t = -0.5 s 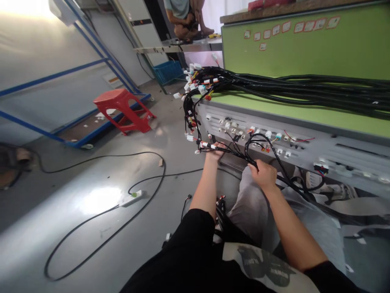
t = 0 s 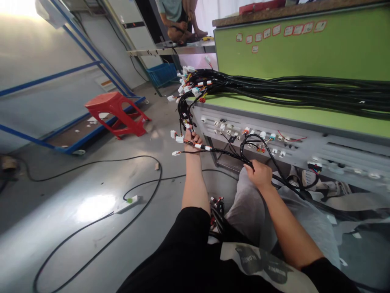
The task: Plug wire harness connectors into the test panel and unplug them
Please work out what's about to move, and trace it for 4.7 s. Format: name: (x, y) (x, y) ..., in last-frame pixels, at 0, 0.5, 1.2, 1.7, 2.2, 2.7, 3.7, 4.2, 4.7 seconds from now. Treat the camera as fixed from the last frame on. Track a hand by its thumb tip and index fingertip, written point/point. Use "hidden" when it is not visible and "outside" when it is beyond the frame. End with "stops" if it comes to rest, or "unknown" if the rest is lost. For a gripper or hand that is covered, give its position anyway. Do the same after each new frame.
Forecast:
left hand: (189, 130)/(194, 127) (224, 141)/(223, 139) (226, 130)/(232, 132) (225, 130)/(231, 132) (227, 130)/(231, 132) (231, 135)/(232, 131) (226, 133)/(229, 134) (226, 130)/(231, 132) (227, 128)/(230, 132)

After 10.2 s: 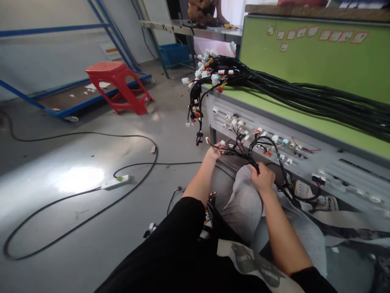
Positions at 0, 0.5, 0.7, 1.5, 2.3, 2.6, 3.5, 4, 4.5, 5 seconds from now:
left hand: (223, 143)/(225, 143) (232, 134)/(227, 133) (231, 134)/(227, 133) (231, 134)/(229, 133) (221, 142)/(224, 145) (202, 136)/(204, 134) (212, 101)/(201, 88) (229, 106)/(215, 88) (241, 116)/(233, 101) (247, 132)/(242, 127)

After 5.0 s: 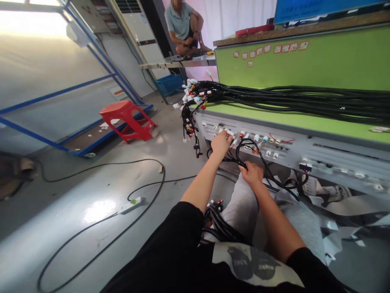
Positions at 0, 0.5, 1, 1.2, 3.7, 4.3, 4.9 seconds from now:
black wire harness with white connectors: (240, 164) (241, 162) (241, 163) (240, 161) hidden (314, 191) outside
left hand: (232, 137)/(227, 134) (234, 135)/(229, 136) (235, 135)/(231, 136) (235, 134)/(231, 136) (252, 197)/(253, 195) (249, 204)/(253, 202) unknown

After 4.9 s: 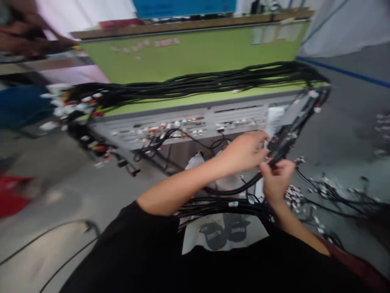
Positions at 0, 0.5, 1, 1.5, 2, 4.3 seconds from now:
black wire harness with white connectors: (244, 187) (227, 162) (208, 175) (212, 182) (209, 189) (200, 166)
left hand: (269, 151)/(269, 145) (247, 146)/(253, 140) (208, 174)/(220, 163) (206, 186)/(218, 178) unknown
right hand: (263, 165)/(275, 166) (241, 172)/(236, 169) (252, 128)/(241, 129) (245, 112)/(244, 110) (234, 127)/(235, 128) (308, 163)/(303, 165)

